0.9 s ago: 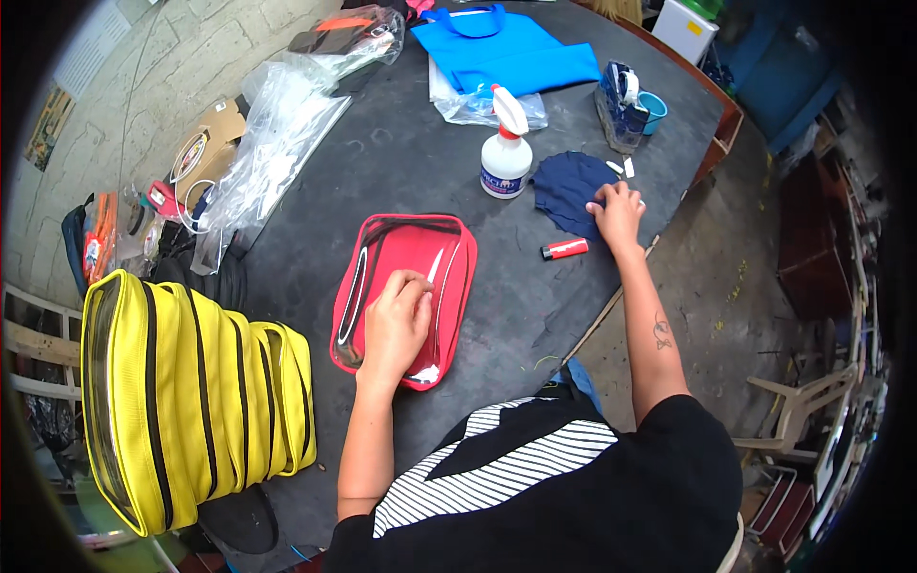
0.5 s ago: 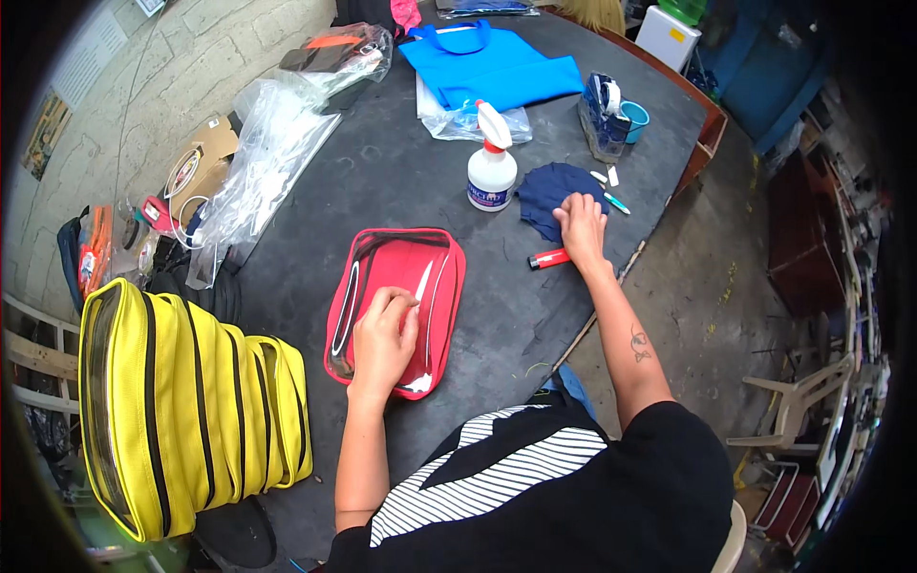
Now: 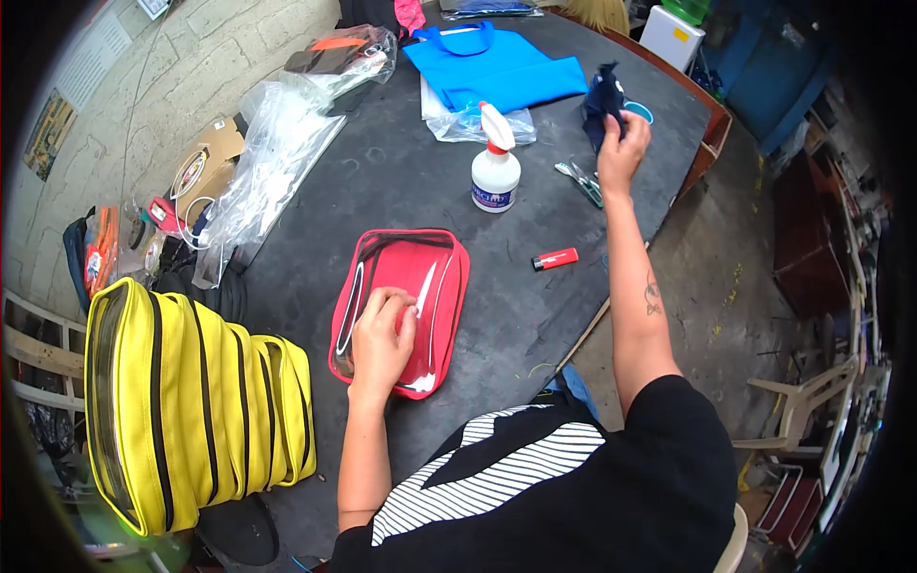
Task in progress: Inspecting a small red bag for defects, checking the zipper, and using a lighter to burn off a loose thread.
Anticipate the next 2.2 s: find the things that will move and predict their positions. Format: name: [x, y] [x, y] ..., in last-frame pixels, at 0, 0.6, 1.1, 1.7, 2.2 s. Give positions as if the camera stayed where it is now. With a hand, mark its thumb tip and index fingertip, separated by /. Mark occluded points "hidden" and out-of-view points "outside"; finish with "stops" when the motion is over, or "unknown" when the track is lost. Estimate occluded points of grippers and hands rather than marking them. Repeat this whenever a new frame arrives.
navy blue cloth: [603, 109] [526, 165] stops
green-handled thread snips: [585, 179] [597, 191] [489, 289] [465, 304] [464, 295]
left hand: [411, 311]/[410, 303] [410, 313]/[413, 303] [434, 313]/[435, 305] stops
right hand: [603, 120]/[611, 121] [604, 199]/[608, 191] [490, 300]/[499, 280] [468, 312]/[477, 299] [471, 300]/[473, 286]

